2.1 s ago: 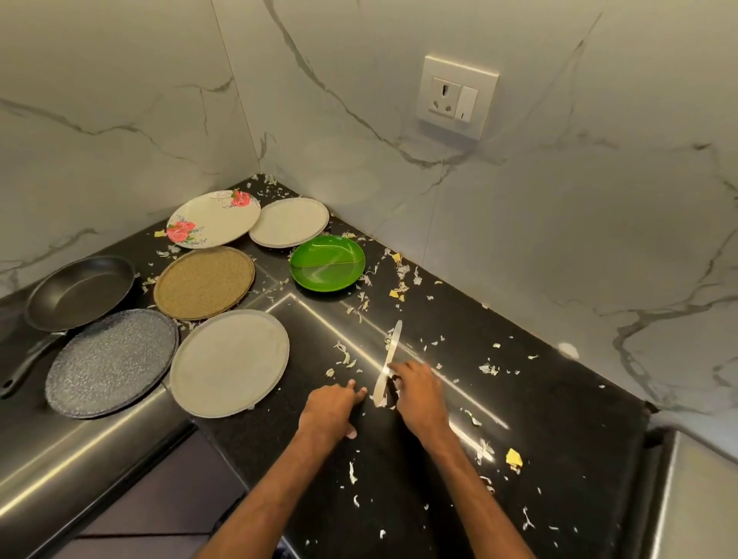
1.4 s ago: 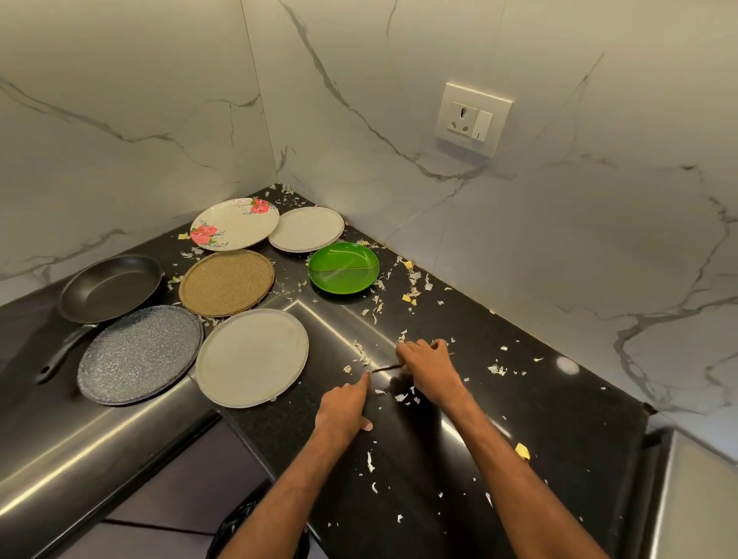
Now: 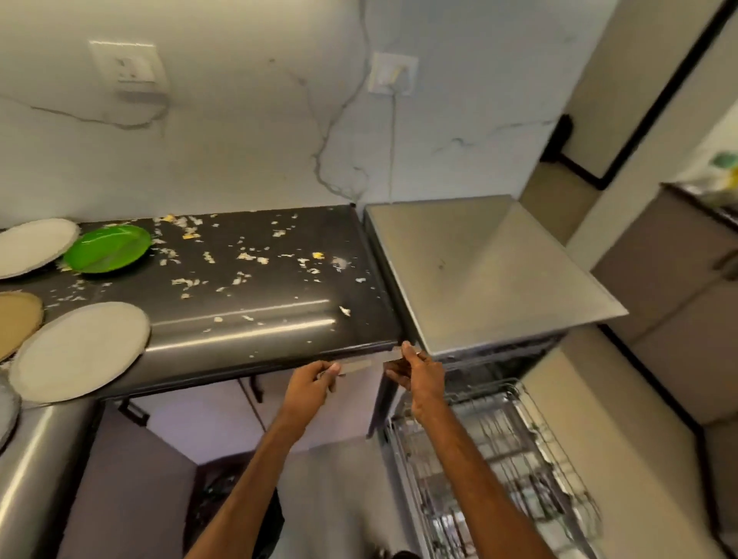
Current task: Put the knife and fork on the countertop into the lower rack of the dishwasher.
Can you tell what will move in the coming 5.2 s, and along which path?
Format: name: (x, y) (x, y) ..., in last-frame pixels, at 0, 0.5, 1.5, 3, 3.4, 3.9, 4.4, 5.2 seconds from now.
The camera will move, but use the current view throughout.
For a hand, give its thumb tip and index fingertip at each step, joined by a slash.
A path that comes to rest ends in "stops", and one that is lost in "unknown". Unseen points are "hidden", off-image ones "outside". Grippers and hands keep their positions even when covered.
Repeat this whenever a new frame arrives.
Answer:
silver table knife: (368, 361) (532, 451) (571, 526) (535, 511) (534, 512) (533, 513) hidden hidden
left hand: (335, 369)/(339, 382) (491, 447)/(496, 443) (546, 531)/(547, 526) (516, 516)/(513, 514) (511, 516)/(509, 515) (508, 511)/(500, 504) (500, 513)/(488, 499) (291, 437)/(261, 410)
right hand: (403, 347)/(397, 353) (571, 456)/(571, 454) (599, 528)/(596, 522) (559, 502)/(556, 500) (560, 503)/(557, 500) (563, 501)/(559, 491) (538, 495)/(530, 481) (349, 391)/(340, 370)

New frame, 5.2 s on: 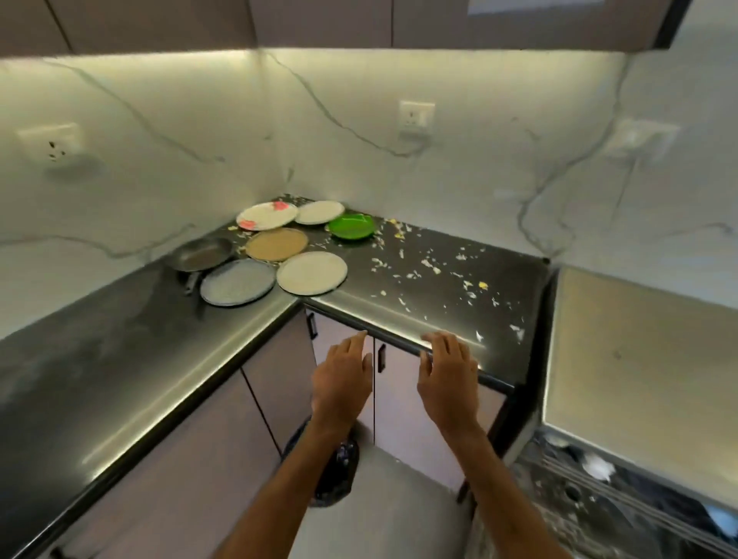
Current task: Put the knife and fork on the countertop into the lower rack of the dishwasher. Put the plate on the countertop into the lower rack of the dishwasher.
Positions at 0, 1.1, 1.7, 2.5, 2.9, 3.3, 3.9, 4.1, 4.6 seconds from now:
large off-white plate: (311, 273) (311, 273) (310, 271) (328, 216) (347, 238) (392, 230) (459, 319) (506, 361) (588, 548)
left hand: (368, 351)/(362, 326) (300, 282)/(290, 274) (301, 288)/(285, 299) (313, 228)/(306, 230) (316, 228)/(322, 237) (372, 245)/(372, 246) (403, 271)/(410, 281) (445, 315)/(445, 311) (502, 470)/(510, 454)
right hand: (425, 358)/(426, 339) (348, 269)/(348, 263) (331, 274)/(346, 273) (344, 234)/(350, 226) (368, 225)/(370, 230) (409, 242)/(413, 239) (484, 344)/(493, 341) (536, 391)/(545, 387) outside

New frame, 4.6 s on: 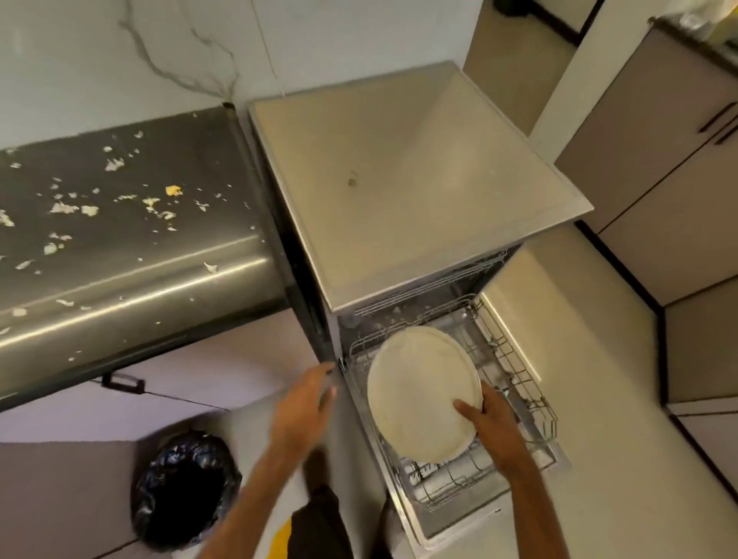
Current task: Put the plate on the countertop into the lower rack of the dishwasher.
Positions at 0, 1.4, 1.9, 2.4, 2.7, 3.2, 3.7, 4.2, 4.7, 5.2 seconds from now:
large off-white plate: (424, 394) (364, 384) (369, 383) (372, 383) (377, 382) (379, 382) (368, 383) (369, 381) stops
left hand: (332, 389)/(330, 364) (346, 364)/(348, 362) (353, 364)/(353, 364) (352, 363)/(342, 352) (350, 364)/(346, 354) (355, 363)/(351, 361) (357, 367)/(352, 365) (358, 360)/(355, 357) stops
right hand: (452, 401)/(456, 380) (382, 412)/(382, 412) (385, 408)/(389, 410) (396, 415)/(399, 419) (405, 406)/(401, 407) (405, 402)/(399, 404) (387, 406)/(384, 409) (389, 407)/(385, 409) (390, 408)/(386, 411) (394, 400)/(391, 407)

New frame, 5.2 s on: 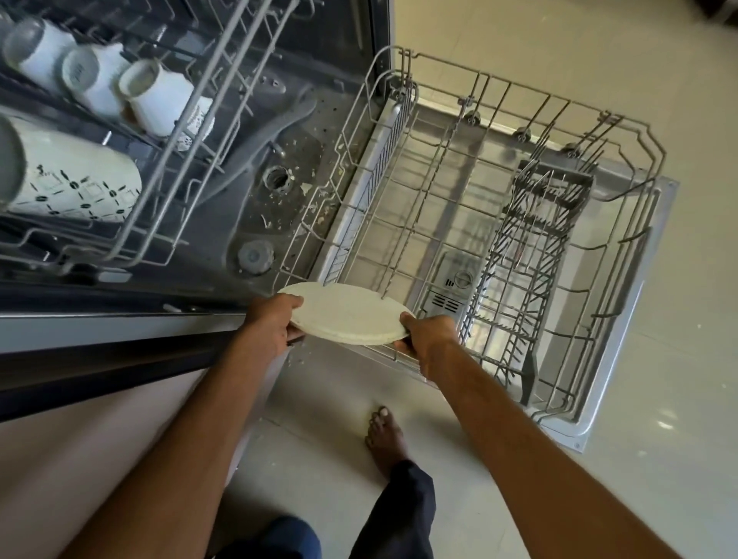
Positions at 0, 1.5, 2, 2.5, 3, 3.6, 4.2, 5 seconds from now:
left hand: (304, 304)/(299, 303) outside unknown
right hand: (399, 316)/(404, 328) (274, 349)/(265, 425) unknown

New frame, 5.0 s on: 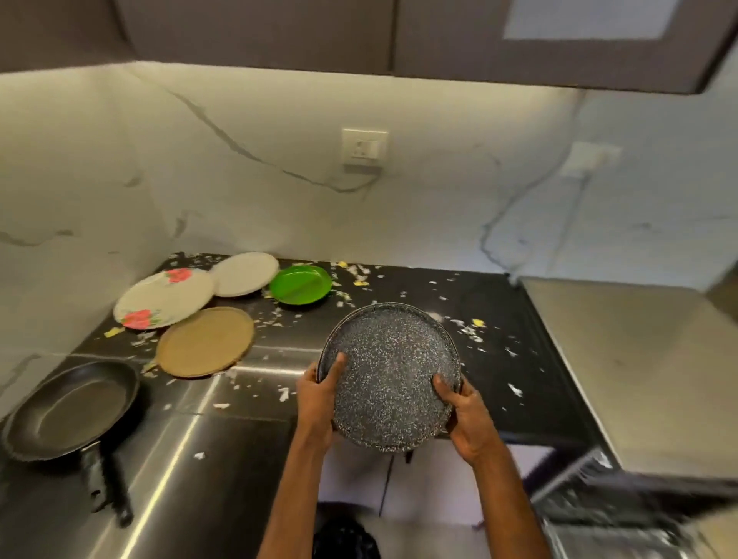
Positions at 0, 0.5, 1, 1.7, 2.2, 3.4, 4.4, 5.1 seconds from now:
grey speckled plate: (389, 376) (632, 435) outside outside outside outside stops
left hand: (346, 360)/(345, 358) (552, 394)/(573, 413) (687, 493)/(687, 498) (664, 539)/(665, 550) (576, 532)/(576, 535) (569, 522)/(566, 526) (569, 521)/(564, 530) (550, 529)/(546, 537)
right hand: (433, 381)/(431, 368) (664, 462)/(665, 434) outside outside outside outside outside outside

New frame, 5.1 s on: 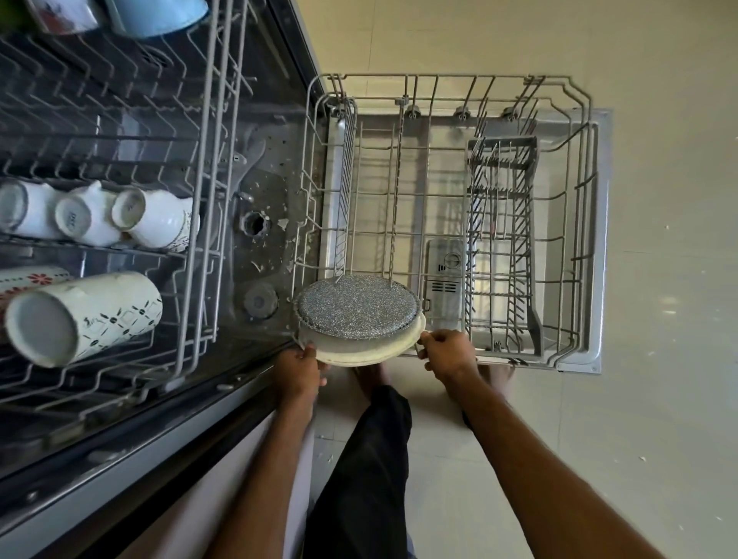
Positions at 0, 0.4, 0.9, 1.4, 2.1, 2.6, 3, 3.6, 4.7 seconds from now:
large off-white plate: (362, 346) (363, 346) (362, 347) (360, 345) (412, 491) hidden hidden hidden hidden
left hand: (310, 347)/(320, 359) (306, 341)/(315, 354) (313, 341)/(316, 350) (293, 349)/(309, 358) (295, 521)/(325, 497) unknown
right hand: (423, 333)/(418, 347) (419, 343)/(415, 353) (414, 336)/(413, 352) (424, 328)/(417, 356) (443, 391)/(446, 435) unknown

